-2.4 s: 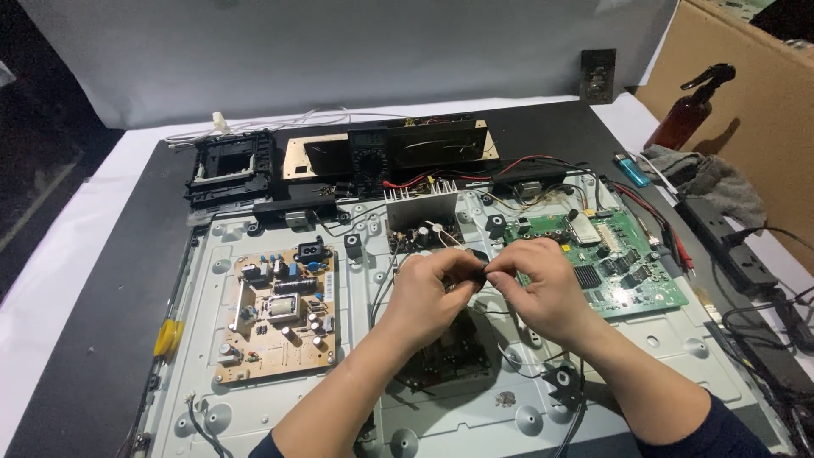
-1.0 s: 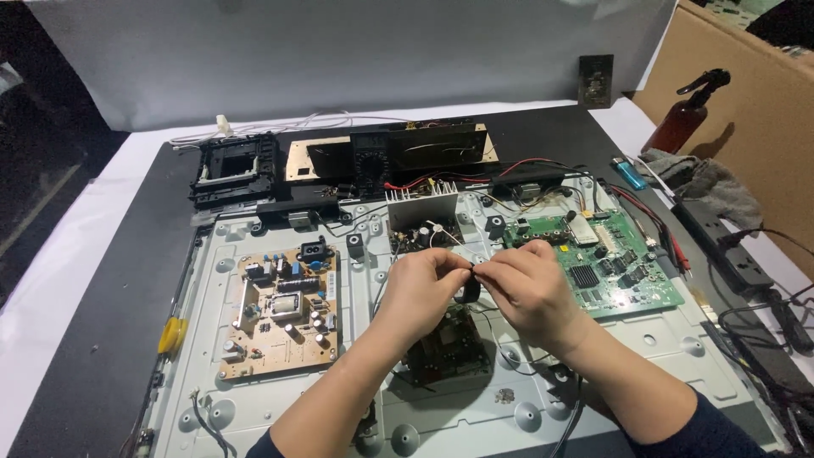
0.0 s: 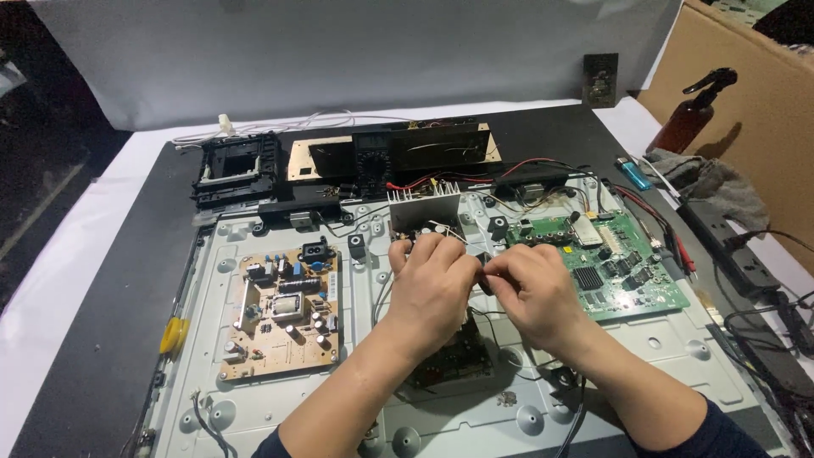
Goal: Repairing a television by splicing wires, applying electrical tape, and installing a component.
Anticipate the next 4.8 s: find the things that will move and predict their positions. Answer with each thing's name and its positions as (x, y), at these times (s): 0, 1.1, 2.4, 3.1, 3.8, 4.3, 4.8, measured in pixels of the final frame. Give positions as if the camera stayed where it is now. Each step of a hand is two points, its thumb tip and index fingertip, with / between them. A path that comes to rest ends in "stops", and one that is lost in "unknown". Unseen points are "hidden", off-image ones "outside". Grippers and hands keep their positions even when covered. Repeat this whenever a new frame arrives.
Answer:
black electrical tape roll: (483, 272) (481, 252) (492, 241) (495, 245) (502, 249) (458, 252) (447, 249)
thin wire with taped splice: (482, 268) (480, 275) (481, 267) (482, 268) (490, 273) (468, 288) (455, 285)
left hand: (475, 262)/(473, 270) (468, 280)/(472, 244) (479, 269)/(441, 245) (476, 270)/(443, 248) (484, 274)/(447, 253) (444, 275)/(422, 254) (431, 266)/(410, 247)
right hand: (483, 274)/(483, 270) (485, 278)/(489, 277) (487, 262)/(491, 259) (486, 268)/(489, 259) (497, 266)/(499, 262) (755, 333)/(743, 318) (784, 401)/(780, 382)

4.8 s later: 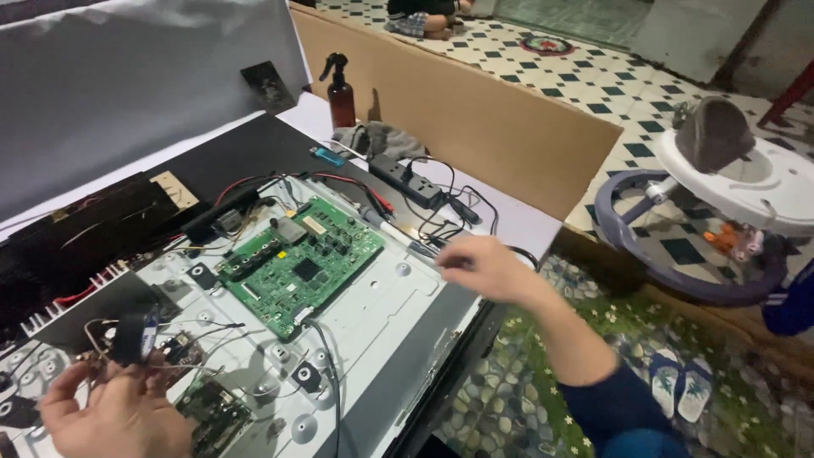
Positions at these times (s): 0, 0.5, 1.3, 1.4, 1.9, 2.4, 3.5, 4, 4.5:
black electrical tape roll: (134, 340) (138, 351) (168, 339) (171, 337) (146, 323) (135, 326) (160, 318) (152, 323) (165, 318)
large black scissors: (509, 258) (509, 258) (484, 257) (485, 257) (504, 260) hidden (315, 318) (302, 330) (295, 333)
thin wire with taped splice: (172, 366) (169, 376) (188, 370) (189, 370) (170, 352) (163, 353) (168, 353) (166, 350) (169, 346)
left hand: (122, 371)/(72, 372) (108, 379)/(66, 383) (139, 371)/(112, 361) (140, 370)/(114, 359) (136, 362)/(109, 352) (136, 359)/(102, 352) (146, 362)/(120, 347) (142, 361)/(111, 349) (147, 357)/(103, 345)
right hand: (446, 277)/(440, 266) (385, 266)/(377, 253) (512, 273)/(495, 247) (514, 273)/(495, 246) (531, 290)/(514, 248) unknown

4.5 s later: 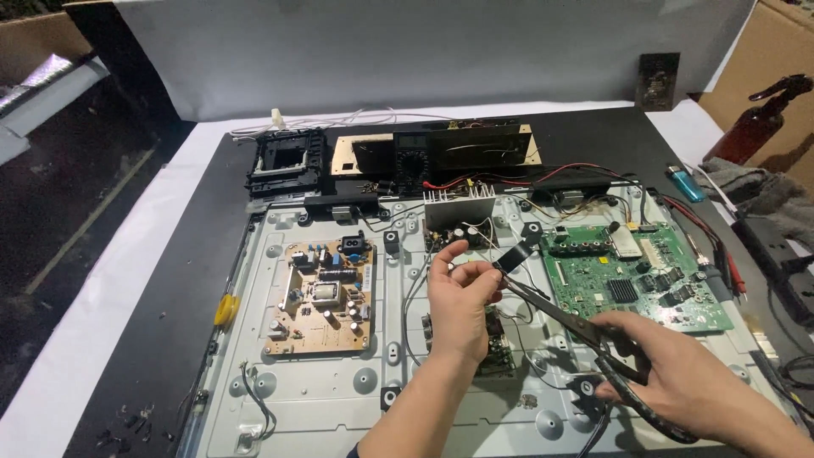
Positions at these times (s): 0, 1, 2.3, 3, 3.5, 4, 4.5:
black electrical tape roll: (515, 257) (540, 303) (520, 250) (533, 257) (542, 257) (545, 260) (548, 266)
large black scissors: (598, 346) (615, 350) (618, 374) (609, 365) (586, 354) stops
thin wire with taped splice: (504, 279) (526, 305) (511, 282) (518, 283) (521, 287) (522, 288) (527, 292)
left hand: (491, 277)/(464, 244) (521, 300)/(511, 268) (498, 278)/(476, 250) (506, 284)/(484, 258) (509, 287)/(487, 262) (510, 288)/(489, 263) (517, 292)/(493, 265)
right hand: (591, 391)/(598, 330) (627, 397)/(612, 326) (618, 384)/(600, 349) (598, 383)/(588, 340) (574, 371)/(573, 325) (574, 369)/(575, 329) (577, 369)/(573, 321)

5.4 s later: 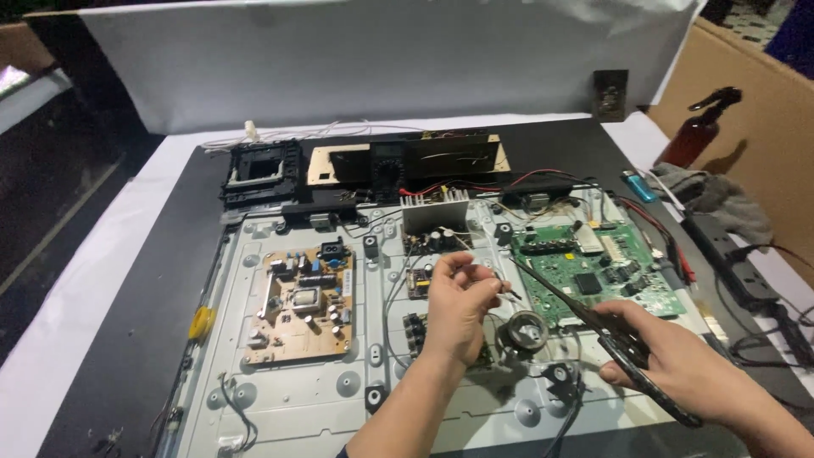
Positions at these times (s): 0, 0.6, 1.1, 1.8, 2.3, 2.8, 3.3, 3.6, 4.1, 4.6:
large black scissors: (610, 336) outside outside outside outside outside outside outside (801, 411) (801, 411)
thin wire with taped splice: (511, 296) (504, 293) (517, 296) (516, 300) (515, 297) (513, 291) (511, 292) (512, 298) (512, 301) (496, 286)
left hand: (491, 286)/(468, 258) (489, 278)/(463, 250) (501, 281)/(480, 257) (498, 281)/(478, 261) (497, 278)/(483, 259) (496, 276)/(483, 257) (496, 280)/(484, 261) (498, 283)/(485, 264) (499, 292)/(485, 269) (478, 282)/(453, 262)
right hand: (598, 367)/(600, 319) (812, 429)/outside outside outside outside outside outside outside outside (611, 321)/(594, 297)

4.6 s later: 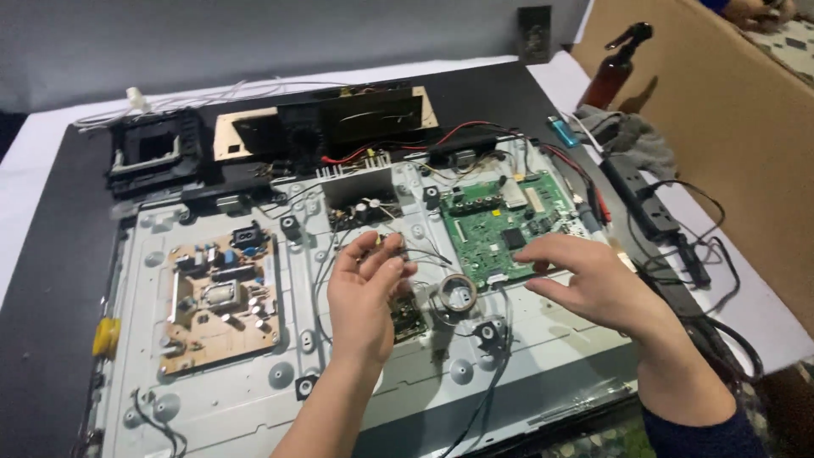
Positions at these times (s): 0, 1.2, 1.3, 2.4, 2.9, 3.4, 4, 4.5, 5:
thin wire with taped splice: (422, 261) (382, 274) (382, 274) (382, 274) hidden hidden hidden hidden hidden
thin gray lead wire: hidden (352, 293) (356, 332) (359, 289) (393, 278) (405, 288) (395, 288) stops
dark gray cable with thin leads: (510, 337) (512, 363) (506, 369) (498, 382) (504, 374) (505, 373) (508, 369) (501, 378) (501, 376)
left hand: (401, 261)/(375, 242) (348, 307)/(354, 294) (349, 343)/(354, 333) (356, 296)/(362, 289) (384, 289)/(393, 282) (387, 294)/(406, 281) (389, 296)/(392, 286) (391, 300)/(401, 293) (394, 296)/(399, 291)
right hand: (533, 283)/(517, 261) (504, 348)/(497, 339) (479, 357)/(472, 346) (424, 333)/(409, 327) (432, 307)/(426, 305) (437, 299)/(426, 293) (460, 307)/(451, 290) (422, 293)/(414, 295) (418, 289)/(414, 290)

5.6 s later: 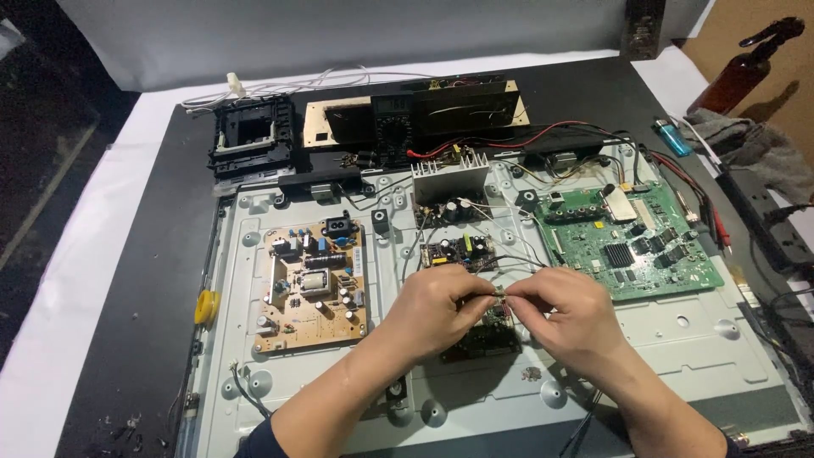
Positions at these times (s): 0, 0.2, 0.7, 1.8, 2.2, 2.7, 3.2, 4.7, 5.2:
thin gray lead wire: (493, 295) (493, 296) (488, 291) (483, 266) (492, 284) (489, 289) (489, 291) (481, 265) (491, 265)
dark gray cable with thin leads: (596, 397) (597, 397) (594, 405) (600, 392) (590, 405) (588, 410) (587, 413) (607, 362) (607, 362)
left hand: (485, 297)/(491, 291) (486, 297)/(493, 293) (480, 295)/(480, 295) (475, 275)/(482, 270) (488, 292)/(492, 284) (481, 298)/(485, 284) (479, 298)/(481, 295) (471, 276)/(475, 271) (481, 278)/(486, 263)
right hand: (511, 293)/(506, 297) (510, 293)/(504, 297) (512, 305)/(515, 304) (529, 291)/(517, 284) (506, 297)/(504, 286) (514, 294)/(514, 298) (516, 296)/(516, 297) unknown

